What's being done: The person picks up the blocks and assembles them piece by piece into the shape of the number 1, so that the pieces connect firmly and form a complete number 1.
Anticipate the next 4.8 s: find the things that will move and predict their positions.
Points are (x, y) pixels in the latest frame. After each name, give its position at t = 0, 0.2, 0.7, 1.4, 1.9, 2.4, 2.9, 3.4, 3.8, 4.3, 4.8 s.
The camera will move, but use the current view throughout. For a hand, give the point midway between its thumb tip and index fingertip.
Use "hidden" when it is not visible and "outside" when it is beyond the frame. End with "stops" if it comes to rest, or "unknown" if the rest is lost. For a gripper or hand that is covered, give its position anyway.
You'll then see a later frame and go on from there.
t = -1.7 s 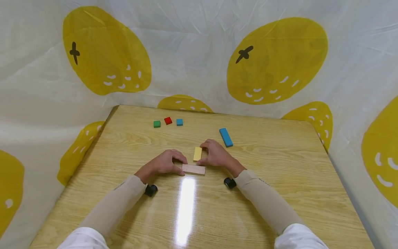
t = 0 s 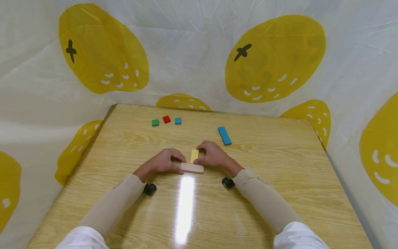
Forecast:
long blue block: (225, 136) (225, 136) (225, 136) (225, 136) (225, 136) (225, 136) (223, 134) (223, 135) (223, 137) (218, 136) (215, 135)
right hand: (199, 157) (199, 158) (198, 157) (210, 144) (216, 140) (225, 134) (228, 134) (228, 136) (227, 138) (223, 138) (220, 138)

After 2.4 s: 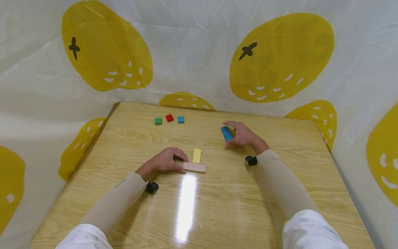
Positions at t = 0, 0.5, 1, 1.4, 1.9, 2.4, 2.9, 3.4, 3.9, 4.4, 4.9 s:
long blue block: (227, 134) (227, 135) (227, 136) (227, 138) (222, 137) (219, 136) (216, 136) (211, 134) (209, 134) (205, 134) (202, 135)
right hand: (228, 134) (231, 134) (232, 136) (230, 138) (226, 138) (223, 138) (220, 137) (215, 137) (213, 136) (209, 136) (207, 137)

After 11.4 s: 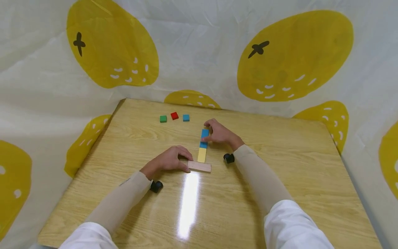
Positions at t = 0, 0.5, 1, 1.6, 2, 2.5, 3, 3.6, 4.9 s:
right hand: (206, 132) (204, 128) (202, 125) (198, 121) (197, 116) (194, 116) (191, 116) (189, 119) (194, 116)

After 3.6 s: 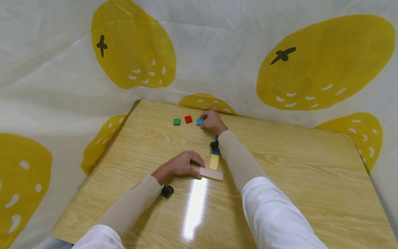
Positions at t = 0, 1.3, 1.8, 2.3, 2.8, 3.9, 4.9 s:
small blue square block: (200, 122) (205, 119) (208, 120) (212, 121) (216, 123) (220, 125) (221, 128)
right hand: (204, 123) (209, 121) (211, 121) (216, 122) (220, 124) (224, 126) (226, 129)

